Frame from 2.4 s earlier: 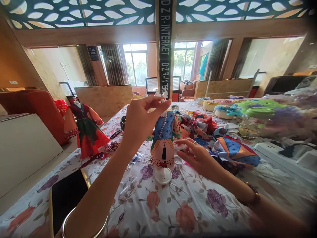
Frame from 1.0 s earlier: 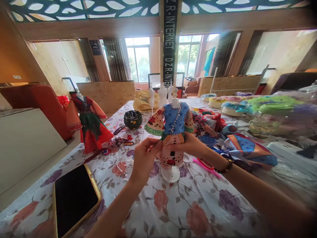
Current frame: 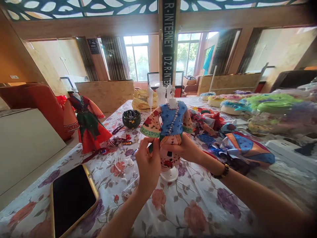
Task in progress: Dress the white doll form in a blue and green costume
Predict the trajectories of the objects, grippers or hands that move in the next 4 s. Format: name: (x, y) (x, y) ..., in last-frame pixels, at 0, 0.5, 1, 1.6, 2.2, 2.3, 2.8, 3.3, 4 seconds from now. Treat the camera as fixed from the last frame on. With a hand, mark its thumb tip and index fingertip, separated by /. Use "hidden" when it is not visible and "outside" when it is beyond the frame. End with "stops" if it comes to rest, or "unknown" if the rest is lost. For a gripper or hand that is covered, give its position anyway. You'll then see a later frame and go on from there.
left hand: (155, 138)/(158, 144) (153, 139)/(156, 151) (155, 143)/(154, 145) (158, 137)/(159, 141) (164, 137)/(161, 121) (176, 140)/(169, 120) (174, 132)/(162, 115) (185, 139)/(170, 119) (186, 139)/(176, 123)
right hand: (161, 147)/(160, 145) (164, 147)/(161, 140) (166, 145)/(162, 138) (168, 150)/(167, 140) (188, 138)/(185, 138) (188, 138)/(184, 138) (184, 139)/(185, 140) (184, 143)/(187, 141) (186, 136)/(183, 139)

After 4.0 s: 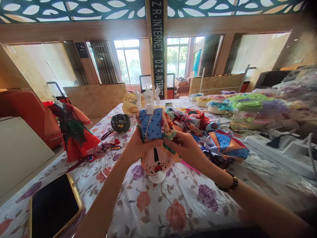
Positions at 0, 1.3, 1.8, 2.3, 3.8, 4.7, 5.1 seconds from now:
doll form in blue and green costume: (154, 139) (153, 139) (153, 138) (151, 139) (136, 144) (141, 146) (142, 146)
left hand: (164, 142)/(156, 127) (144, 145)/(141, 143) (136, 144)/(129, 146) (145, 103)/(148, 103) (137, 120)/(136, 110) (141, 121)/(140, 113) (144, 146)/(130, 118)
right hand: (164, 140)/(162, 142) (165, 141)/(169, 144) (175, 131)/(174, 133) (150, 103)/(139, 99) (138, 149)/(146, 142) (143, 139)/(142, 144) (145, 140)/(145, 144)

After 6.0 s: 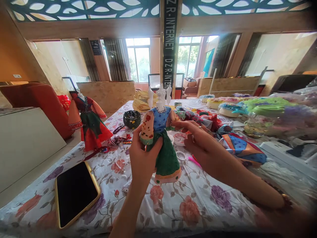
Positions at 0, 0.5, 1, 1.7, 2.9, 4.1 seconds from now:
left hand: (161, 137)/(149, 127) (164, 136)/(147, 125) (164, 135)/(147, 125) (164, 134)/(149, 125) (158, 131)/(146, 125) (159, 130)/(145, 127)
right hand: (182, 137)/(170, 126) (177, 132)/(185, 137) (175, 134)/(184, 140) (171, 132)/(175, 141) (167, 130)/(165, 138) (178, 129)/(177, 132)

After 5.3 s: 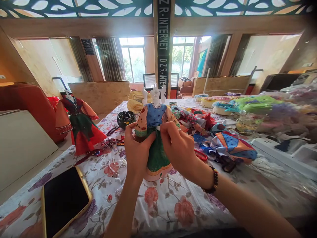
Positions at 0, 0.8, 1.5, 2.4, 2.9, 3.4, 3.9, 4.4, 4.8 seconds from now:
left hand: (156, 131)/(142, 124) (156, 132)/(138, 128) (159, 135)/(141, 125) (162, 100)/(162, 95) (157, 100)/(161, 96) (153, 100)/(157, 94) (152, 100)/(153, 97) stops
right hand: (164, 129)/(160, 136) (159, 128)/(153, 134) (163, 126)/(160, 133) (166, 129)/(158, 123) (171, 131)/(159, 123) (173, 131)/(162, 127) (176, 127)/(164, 129) (155, 125)/(153, 130) (157, 121)/(153, 127)

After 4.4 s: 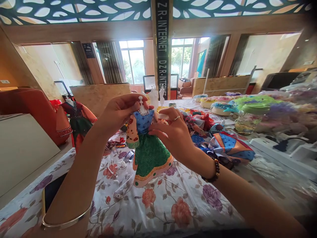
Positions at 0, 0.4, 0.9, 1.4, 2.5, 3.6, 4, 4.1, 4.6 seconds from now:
doll form in blue and green costume: (146, 139) (146, 139) (146, 139) (147, 139) (158, 137) (155, 138) (157, 138) (157, 138) (154, 138)
left hand: (146, 103)/(146, 100) (145, 103)/(146, 101) (144, 103)/(146, 101) (145, 103)/(148, 103) (162, 102)/(157, 97) (150, 135)/(150, 134) (149, 136)/(152, 136) (149, 137)/(153, 137) (149, 143)/(145, 137)
right hand: (150, 127)/(149, 133) (153, 124)/(149, 130) (154, 130)/(153, 130) (155, 129)/(152, 135) (174, 127)/(171, 131) (166, 133)/(163, 133) (169, 136)/(162, 136) (171, 136)/(163, 138) (172, 125)/(172, 128)

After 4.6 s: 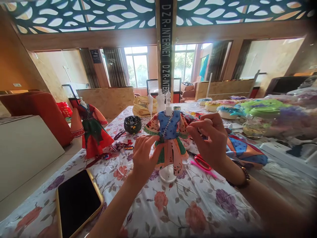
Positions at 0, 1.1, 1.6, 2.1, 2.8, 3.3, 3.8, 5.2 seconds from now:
doll form in blue and green costume: (168, 139) (170, 139) (169, 139) (171, 138) (171, 139) (168, 139) (168, 139) (175, 144)
left hand: (163, 144)/(161, 138) (162, 139)/(156, 140) (154, 114)/(148, 113) (165, 113)/(158, 111) (161, 124)/(153, 119) (155, 139)/(146, 135) (157, 137)/(146, 136) (177, 158)/(170, 157)
right hand: (188, 127)/(188, 129) (173, 138)/(180, 138) (178, 135)/(176, 137) (189, 132)/(186, 134) (187, 136)/(180, 133) unknown

